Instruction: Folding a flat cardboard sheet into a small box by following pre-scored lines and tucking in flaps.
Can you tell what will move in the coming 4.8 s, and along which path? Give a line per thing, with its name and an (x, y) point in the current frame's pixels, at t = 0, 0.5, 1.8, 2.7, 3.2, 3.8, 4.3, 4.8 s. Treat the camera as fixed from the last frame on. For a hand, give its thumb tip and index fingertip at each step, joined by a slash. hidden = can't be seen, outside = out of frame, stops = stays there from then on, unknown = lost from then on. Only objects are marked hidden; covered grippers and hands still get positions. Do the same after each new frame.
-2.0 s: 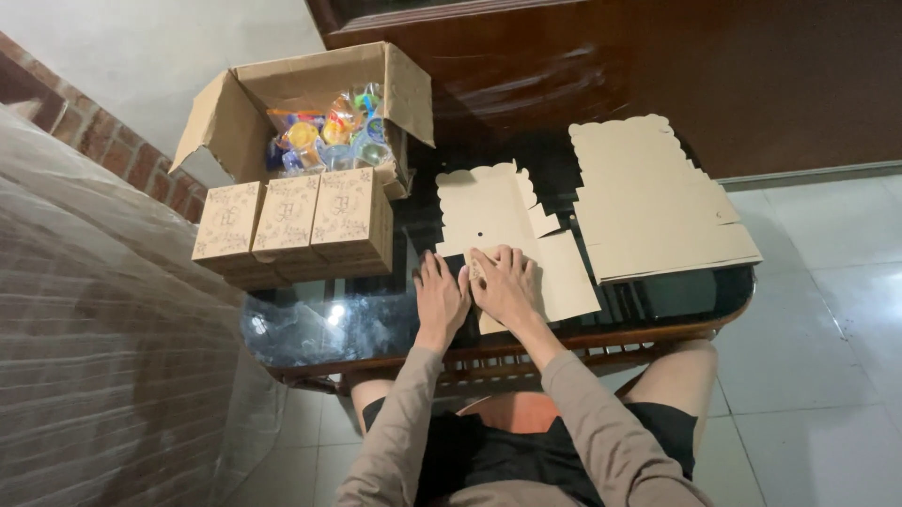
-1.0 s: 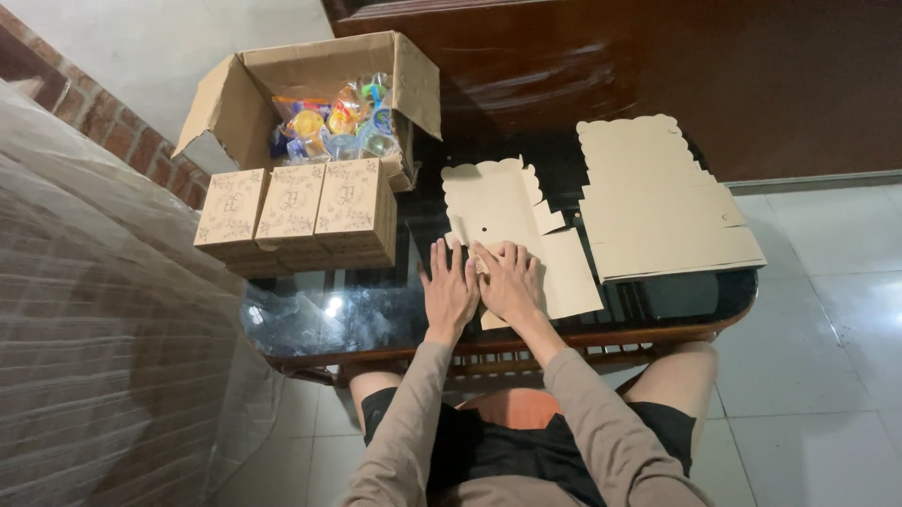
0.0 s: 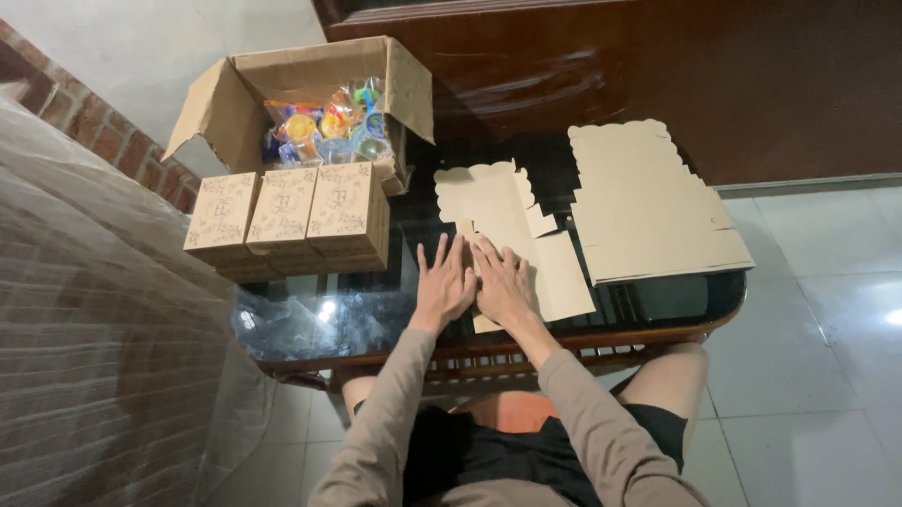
scalloped cardboard box blank: (507, 246) (509, 245) (517, 270) stops
left hand: (472, 272)/(463, 238) (472, 263)/(463, 223) (482, 335)/(477, 304) (463, 235)/(460, 232) (450, 229)/(432, 230) (462, 229)/(437, 227) (462, 225)/(450, 215) (465, 245)/(463, 220)
right hand: (483, 283)/(472, 248) (481, 292)/(475, 250) (462, 270)/(469, 264) (465, 274)/(473, 245) (476, 268)/(475, 245) (463, 272)/(476, 236) (486, 269)/(473, 246) (476, 271)/(469, 244)

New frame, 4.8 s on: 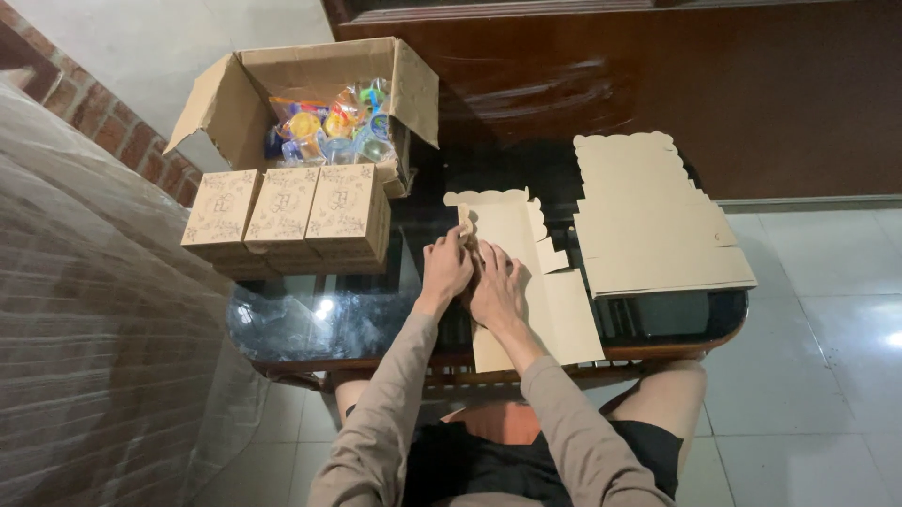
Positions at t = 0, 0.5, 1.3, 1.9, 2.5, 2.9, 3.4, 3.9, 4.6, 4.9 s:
left hand: (464, 252)/(464, 227) (482, 254)/(463, 234) (461, 252)/(461, 234) (460, 268)/(460, 250) (461, 224)/(455, 206) (462, 224)/(446, 202) (463, 228)/(458, 204) (464, 297)/(463, 267) (510, 360)/(485, 325) (512, 349)/(491, 317)
right hand: (475, 278)/(468, 251) (457, 281)/(469, 245) (468, 278)/(469, 246) (468, 280)/(468, 246) (469, 278)/(469, 245) (469, 277)/(468, 243) (469, 278)/(470, 244) (473, 278)/(474, 248) (506, 273)/(499, 258) (539, 290)/(538, 262)

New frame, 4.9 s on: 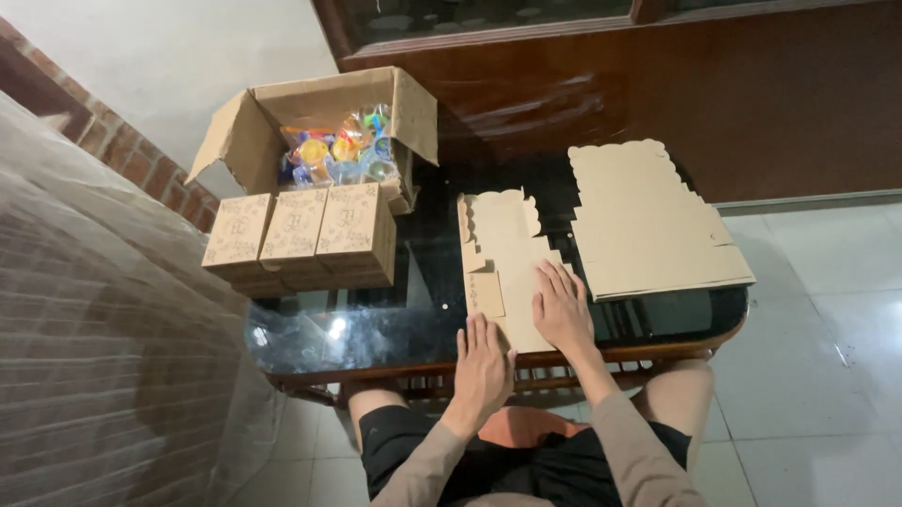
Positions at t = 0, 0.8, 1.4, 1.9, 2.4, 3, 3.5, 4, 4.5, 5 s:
scalloped cardboard box blank: (514, 273) (506, 275) (500, 271) (497, 274) (494, 274) (496, 263) stops
left hand: (514, 350)/(492, 320) (496, 318)/(473, 290) (511, 270)/(476, 237) (536, 346)/(513, 303) (518, 365)/(490, 308) (493, 313)/(479, 315) (482, 305)/(480, 285) (496, 304)/(488, 286) (517, 312)/(498, 284) (529, 316)/(522, 277)
right hand: (537, 293)/(536, 266) (550, 297)/(538, 272) (550, 299)/(538, 271) (547, 298)/(539, 272) (528, 311)/(519, 305) (531, 315)/(529, 304) (523, 308)/(519, 279) (517, 333)/(548, 304) (532, 331)/(561, 303) (538, 334)/(562, 299)

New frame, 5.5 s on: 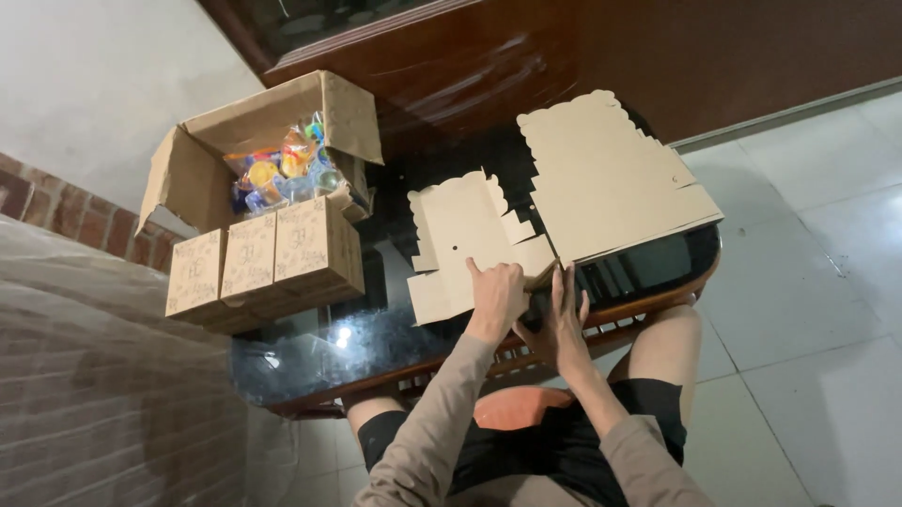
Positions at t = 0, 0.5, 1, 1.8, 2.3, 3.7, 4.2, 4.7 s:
left hand: (519, 297)/(512, 287) (545, 288)/(524, 297) (526, 279)/(514, 284) (522, 271)/(516, 273) (522, 264)/(517, 268) (520, 278)/(511, 269) (514, 271)/(514, 271) (523, 270)/(519, 273)
right hand: (514, 324)/(557, 263) (510, 319)/(533, 283) (552, 324)/(558, 272) (527, 268)/(520, 278) (518, 269)/(515, 272) (513, 269)/(534, 267) (517, 266)/(520, 270) (526, 265)/(526, 267)

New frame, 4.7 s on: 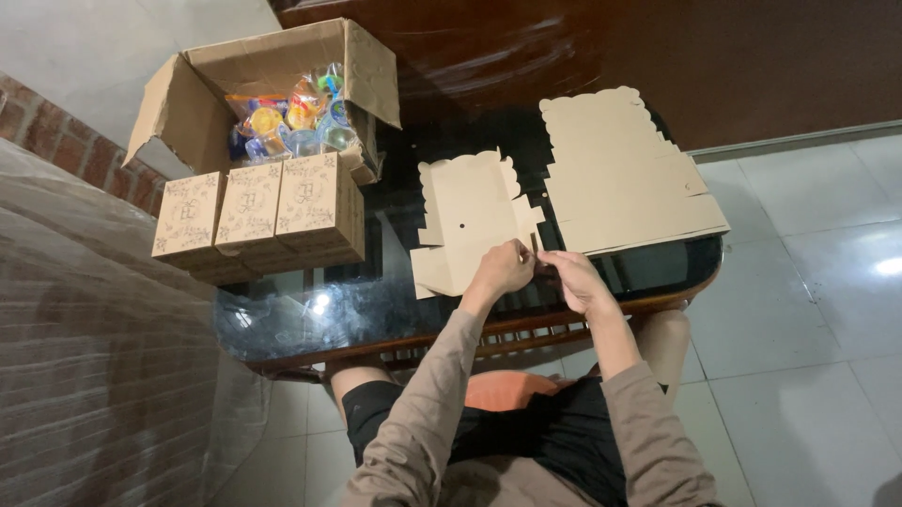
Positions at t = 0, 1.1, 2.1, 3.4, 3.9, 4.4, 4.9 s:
left hand: (533, 257)/(527, 259) (529, 261)/(529, 262) (483, 253)/(483, 263) (414, 279)/(420, 252) (418, 270)/(422, 252) (422, 256)/(423, 241) (441, 261)/(443, 268)
right hand: (536, 252)/(534, 255) (533, 257)/(529, 255) (531, 248)/(534, 262) (449, 278)/(464, 298) (454, 279)/(465, 286) (449, 278)/(460, 286) (444, 272)/(448, 279)

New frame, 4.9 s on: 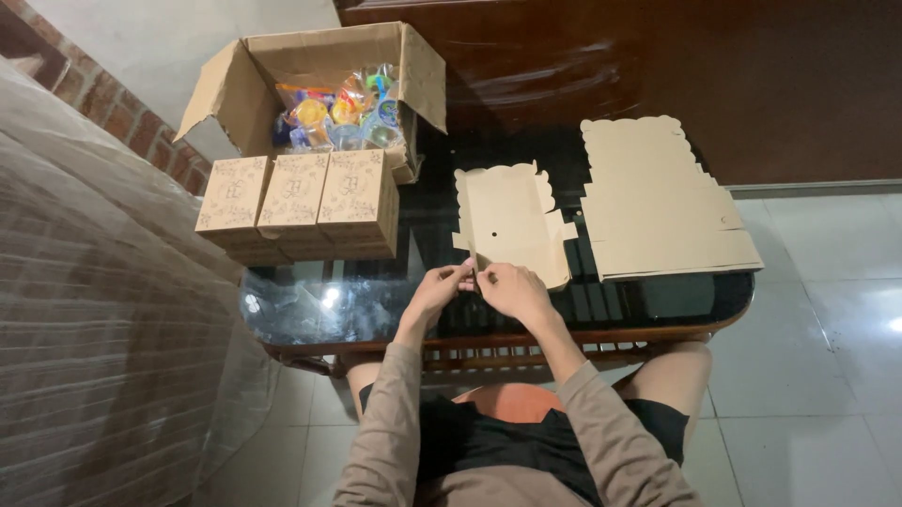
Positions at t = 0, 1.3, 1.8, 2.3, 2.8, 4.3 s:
right hand: (480, 276)/(480, 284) (483, 274)/(492, 283) (489, 277)/(494, 286) (490, 276)/(498, 288) (485, 278)/(487, 284) (481, 277)/(491, 280)

